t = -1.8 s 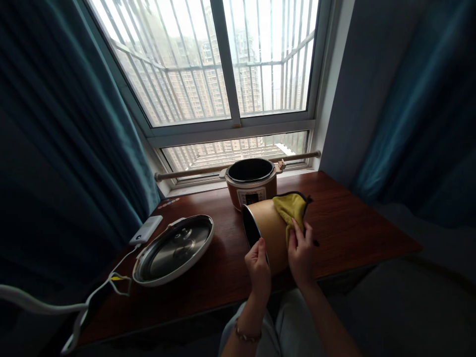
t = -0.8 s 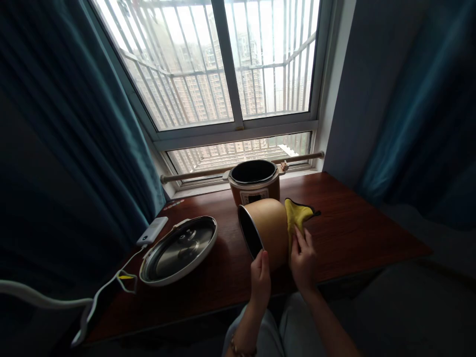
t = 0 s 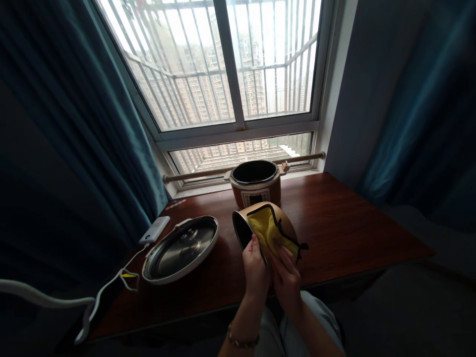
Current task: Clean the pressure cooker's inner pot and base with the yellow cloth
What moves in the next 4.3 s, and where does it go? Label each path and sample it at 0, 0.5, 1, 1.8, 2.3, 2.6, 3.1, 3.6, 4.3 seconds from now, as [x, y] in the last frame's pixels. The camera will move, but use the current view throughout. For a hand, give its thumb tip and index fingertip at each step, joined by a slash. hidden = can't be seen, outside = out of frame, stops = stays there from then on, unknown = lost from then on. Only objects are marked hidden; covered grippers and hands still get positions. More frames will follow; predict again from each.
gold inner pot: [263, 233] [261, 236] [257, 233] [258, 235] [256, 233] [258, 236] [256, 236] [255, 234] [255, 239]
yellow cloth with black trim: [272, 233] [294, 227] [281, 226] [289, 238] [287, 230] [290, 235] [271, 235] [288, 239] [274, 244]
left hand: [258, 235]/[266, 236] [256, 240]/[265, 238] [260, 243]/[268, 247] [266, 249]/[264, 237] [262, 252]/[266, 256] [259, 247]/[264, 249] [263, 259]/[266, 256] [264, 256]/[268, 262] [251, 242]/[256, 243]
right hand: [275, 264]/[269, 250] [295, 243]/[293, 232] [283, 246]/[280, 234] [293, 240]/[292, 231] [285, 249]/[283, 236] [286, 250]/[284, 237] [270, 261]/[265, 247] [284, 251]/[282, 240] [272, 271]/[265, 258]

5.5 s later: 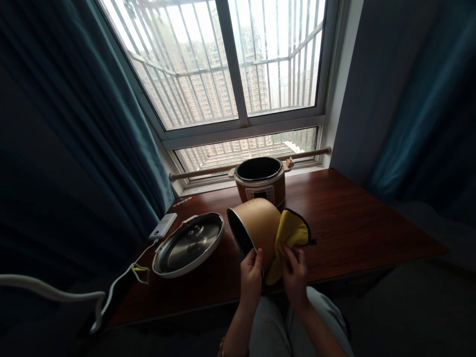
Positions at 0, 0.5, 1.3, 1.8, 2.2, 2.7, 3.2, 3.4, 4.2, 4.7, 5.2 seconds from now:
gold inner pot: [256, 232] [256, 236] [267, 233] [275, 231] [277, 231] [278, 229] [275, 229] [274, 228] [273, 234] [266, 242] [266, 240]
yellow cloth with black trim: [289, 237] [288, 231] [279, 194] [273, 190] [273, 189] [305, 218] [276, 240] [276, 241] [276, 251] [276, 254] [264, 248]
left hand: [262, 250]/[266, 247] [270, 256]/[286, 255] [272, 272]/[276, 278] [300, 266]/[304, 272] [304, 263]/[306, 267] [303, 267]/[307, 267] unknown
right hand: [285, 257]/[283, 246] [283, 256]/[282, 242] [288, 198]/[283, 194] [288, 195]/[281, 192] [290, 194]/[280, 191] [301, 201]/[296, 192] [273, 256]/[270, 240] [274, 259]/[268, 246] [295, 256]/[290, 245] [289, 256]/[283, 244] [284, 242]/[279, 234]

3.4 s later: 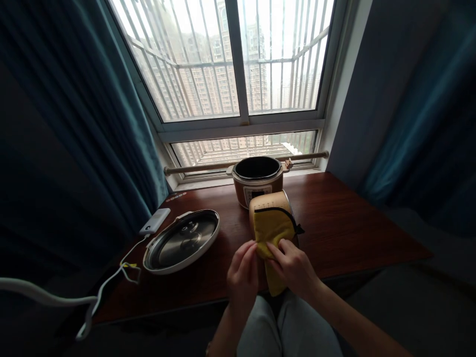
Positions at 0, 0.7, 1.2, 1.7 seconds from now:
gold inner pot: [272, 228] [271, 234] [264, 241] [265, 240]
yellow cloth with black trim: [274, 241] [273, 250] [274, 254] [261, 247]
left hand: [253, 257]/[256, 244] [280, 252]/[274, 230] [281, 248]/[280, 228] [262, 237]/[258, 218]
right hand: [272, 259]/[266, 246] [292, 256]/[287, 246] [287, 256]/[281, 244] [283, 242]/[278, 234]

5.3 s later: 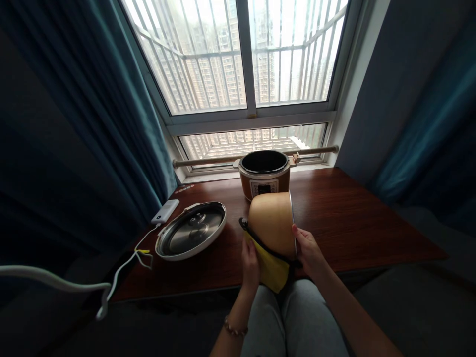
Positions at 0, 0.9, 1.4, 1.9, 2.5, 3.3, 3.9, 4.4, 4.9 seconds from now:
yellow cloth with black trim: hidden [269, 255] [269, 253] [266, 253] [265, 267] [257, 255] [260, 264] [252, 243] [255, 234]
right hand: [293, 227]/[284, 230] [291, 214]/[283, 218] [290, 222]/[284, 227] [289, 205]/[285, 212] [292, 235]/[286, 235] [288, 214]/[280, 217] [291, 247]/[285, 238] [289, 230]/[283, 228] [284, 215]/[284, 218]

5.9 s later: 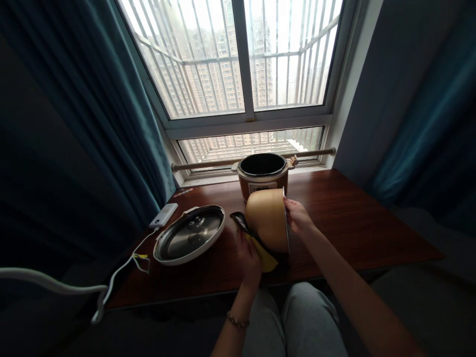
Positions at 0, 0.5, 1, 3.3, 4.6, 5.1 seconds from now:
gold inner pot: [267, 221] [267, 221] [267, 221] [275, 265] stops
yellow cloth with black trim: [258, 249] [256, 243] [256, 244] [224, 253] [280, 243] [255, 223]
left hand: [251, 242]/[243, 228] [259, 245]/[254, 229] [259, 246]/[254, 231] [202, 249]/[203, 239] [242, 260]/[236, 246] [243, 262]/[238, 248]
right hand: [282, 198]/[281, 205] [286, 223]/[280, 226] [286, 226]/[282, 230] [305, 325]/[289, 334] [275, 265]/[266, 255] [262, 228]/[253, 226]

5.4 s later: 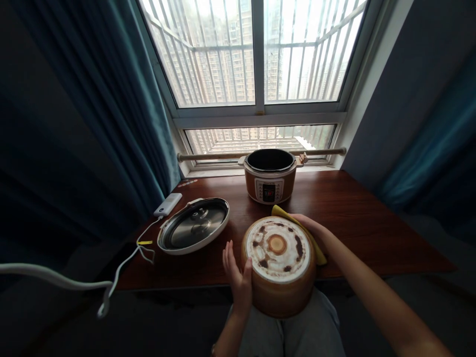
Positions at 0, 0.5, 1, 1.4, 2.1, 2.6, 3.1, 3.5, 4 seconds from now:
yellow cloth with black trim: [303, 229] [306, 244] [292, 276] [294, 260] [298, 247] [290, 278] [290, 276] [291, 273] [293, 245]
left hand: [246, 257]/[232, 243] [247, 257]/[235, 241] [246, 257]/[240, 242] stops
right hand: [285, 217]/[277, 224] [304, 237]/[295, 231] [272, 304]/[259, 293] [291, 280]/[282, 271] [308, 253]/[299, 257] [287, 302]/[276, 294] [282, 306]/[272, 287] [286, 303]/[277, 287] [297, 263]/[288, 257]

